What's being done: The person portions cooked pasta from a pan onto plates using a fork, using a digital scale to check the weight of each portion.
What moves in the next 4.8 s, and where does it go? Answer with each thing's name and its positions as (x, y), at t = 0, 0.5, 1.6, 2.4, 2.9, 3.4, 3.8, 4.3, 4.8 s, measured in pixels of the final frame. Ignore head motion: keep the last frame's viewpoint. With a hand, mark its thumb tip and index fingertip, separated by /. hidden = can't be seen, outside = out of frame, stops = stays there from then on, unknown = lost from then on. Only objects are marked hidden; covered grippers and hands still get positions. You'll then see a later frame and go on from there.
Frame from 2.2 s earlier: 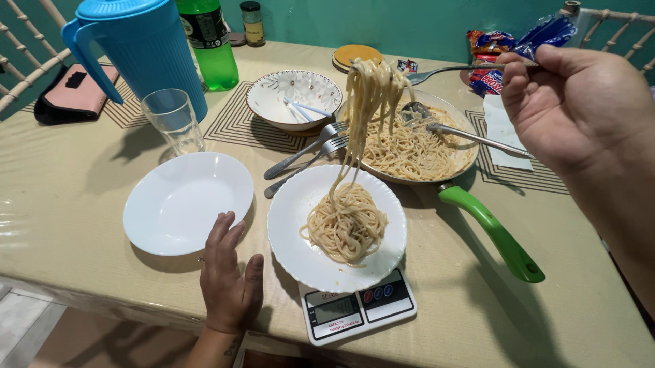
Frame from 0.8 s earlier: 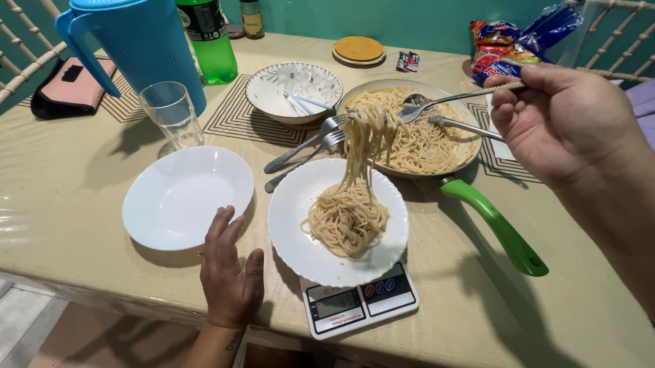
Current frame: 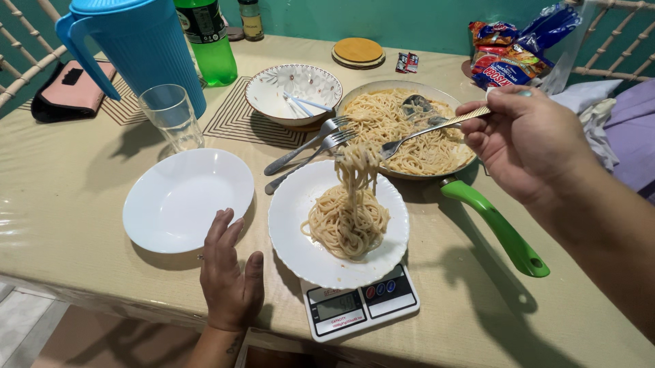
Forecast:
metal fork with gold patterned handle: (430, 130) (420, 152) (383, 187) (440, 165) (466, 117) (468, 133) (451, 154) (439, 175) (427, 176)
forkful of spaghetti: (357, 171) (351, 195) (343, 205) (348, 213) hidden hidden hidden hidden hidden
right hand: (497, 91)/(498, 92) (466, 117)/(469, 115) (411, 180)/(411, 170) (487, 181)/(497, 151) (541, 94)/(533, 93) (528, 89)/(541, 75) (509, 115)/(520, 104) (484, 145)/(493, 135) (470, 163)/(477, 146)

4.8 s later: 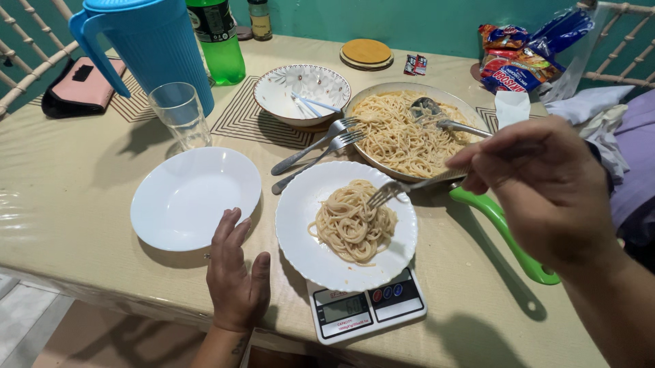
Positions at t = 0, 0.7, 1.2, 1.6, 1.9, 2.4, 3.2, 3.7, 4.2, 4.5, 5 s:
metal fork with gold patterned handle: (440, 178) (474, 151) (490, 131) (505, 107) (507, 91) (513, 123) (481, 157) (478, 166) stops
left hand: (266, 250)/(248, 221) (267, 252)/(247, 222) (267, 252)/(247, 223) (267, 252)/(247, 223) (269, 251)/(249, 223) (268, 251)/(248, 222) (266, 250)/(247, 221) (264, 250)/(247, 222) (262, 247)/(246, 222) (247, 242)/(246, 225) (246, 240)/(247, 230)
right hand: (485, 165)/(493, 149) (542, 123)/(566, 113) (582, 101)/(586, 96) (640, 93)/(609, 92) (640, 74)/(620, 78) (558, 113)/(574, 109) (514, 153)/(522, 150) (517, 164)/(521, 162) (557, 161)/(575, 153) (609, 199)/(631, 190) (611, 262)/(619, 258)

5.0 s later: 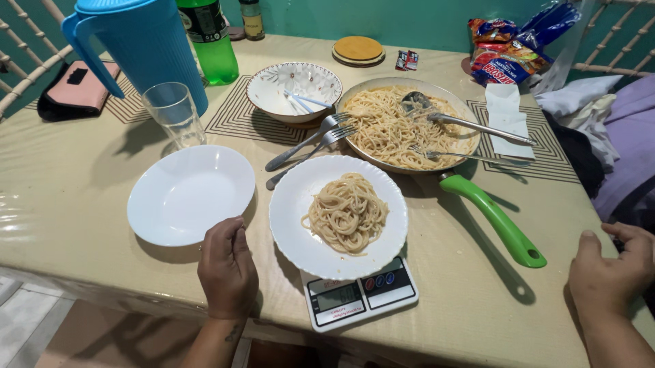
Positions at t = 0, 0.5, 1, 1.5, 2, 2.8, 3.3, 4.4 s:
left hand: (240, 232)/(240, 222) (247, 233)/(243, 224) (247, 232)/(244, 223) (246, 232)/(241, 222) (249, 232)/(244, 223) (252, 229)/(248, 220) (259, 236)/(256, 224) (269, 230)/(272, 223)
right hand: (596, 249)/(604, 245) (587, 250)/(593, 248) (590, 246)/(597, 247) (591, 250)/(599, 249) (597, 252)/(606, 250) (588, 257)/(614, 254) (431, 241)/(430, 231) (402, 225)/(394, 221)

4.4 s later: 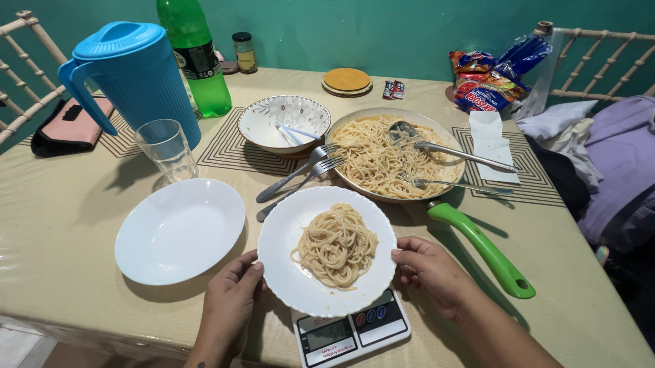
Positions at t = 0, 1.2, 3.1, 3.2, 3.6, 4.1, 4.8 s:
white scalloped-edge plate: (327, 251) (624, 223) (552, 256) stops
smooth white plate: (180, 231) (180, 231) (174, 228) (172, 229) (173, 229) (280, 206) (341, 224)
left hand: (260, 264)/(263, 255) (489, 208)/(493, 187) (139, 273)/(149, 277) (146, 270)/(154, 270) (140, 272)/(141, 256) (229, 239)/(238, 228) (294, 239)/(300, 235)
right hand: (393, 254)/(386, 250) outside unknown

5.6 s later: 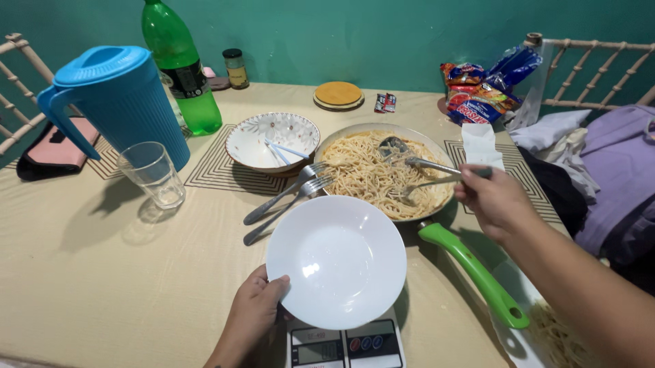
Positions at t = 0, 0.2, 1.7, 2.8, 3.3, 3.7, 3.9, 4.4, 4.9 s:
metal fork with gold patterned handle: (442, 181) (437, 151) (440, 152) (434, 158) (426, 151) (428, 152) (432, 144) (448, 81) (415, 161)
forkful of spaghetti: hidden hidden (389, 176) (381, 172) (373, 172) (375, 171) (377, 166) (388, 106) (396, 181)
left hand: (285, 278)/(292, 273) (284, 273)/(289, 266) (214, 289)/(178, 271) (214, 288)/(181, 271) (211, 289)/(179, 271) (209, 290)/(176, 271) (209, 290)/(177, 271) stops
right hand: (467, 172)/(463, 171) (458, 132)/(452, 139) (487, 137)/(482, 140) (473, 154)/(464, 155) (473, 140)/(463, 143) (476, 145)/(468, 148) (482, 137)/(473, 139) (516, 75)/(502, 73) (421, 148)/(416, 146)

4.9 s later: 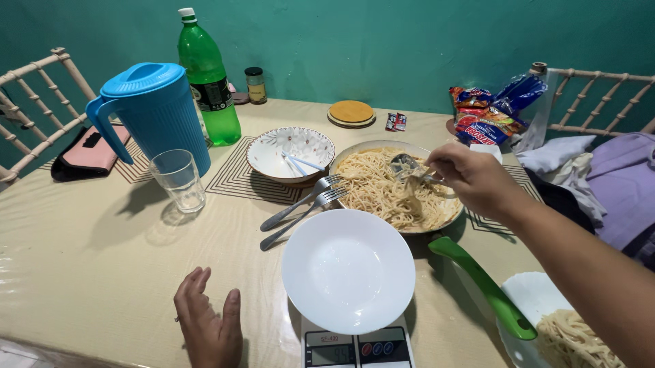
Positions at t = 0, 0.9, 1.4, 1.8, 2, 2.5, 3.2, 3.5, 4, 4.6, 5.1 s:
metal fork with gold patterned handle: (432, 176) (449, 182) (477, 108) (467, 112) (459, 116) (436, 126) (376, 240) (373, 242) (377, 220) (403, 176) (400, 192)
forkful of spaghetti: (412, 194) (400, 186) (411, 122) (427, 53) (417, 58) (353, 176) (350, 270) stops
right hand: (437, 165)/(432, 163) (496, 175)/(487, 176) (526, 109)/(520, 104) (577, 27)/(568, 25) (582, 12)/(568, 13) (504, 92)/(488, 103) (386, 235)/(386, 221) (371, 248)/(360, 231) (380, 211)/(378, 192) (429, 150)/(444, 134) (420, 175)/(429, 156)

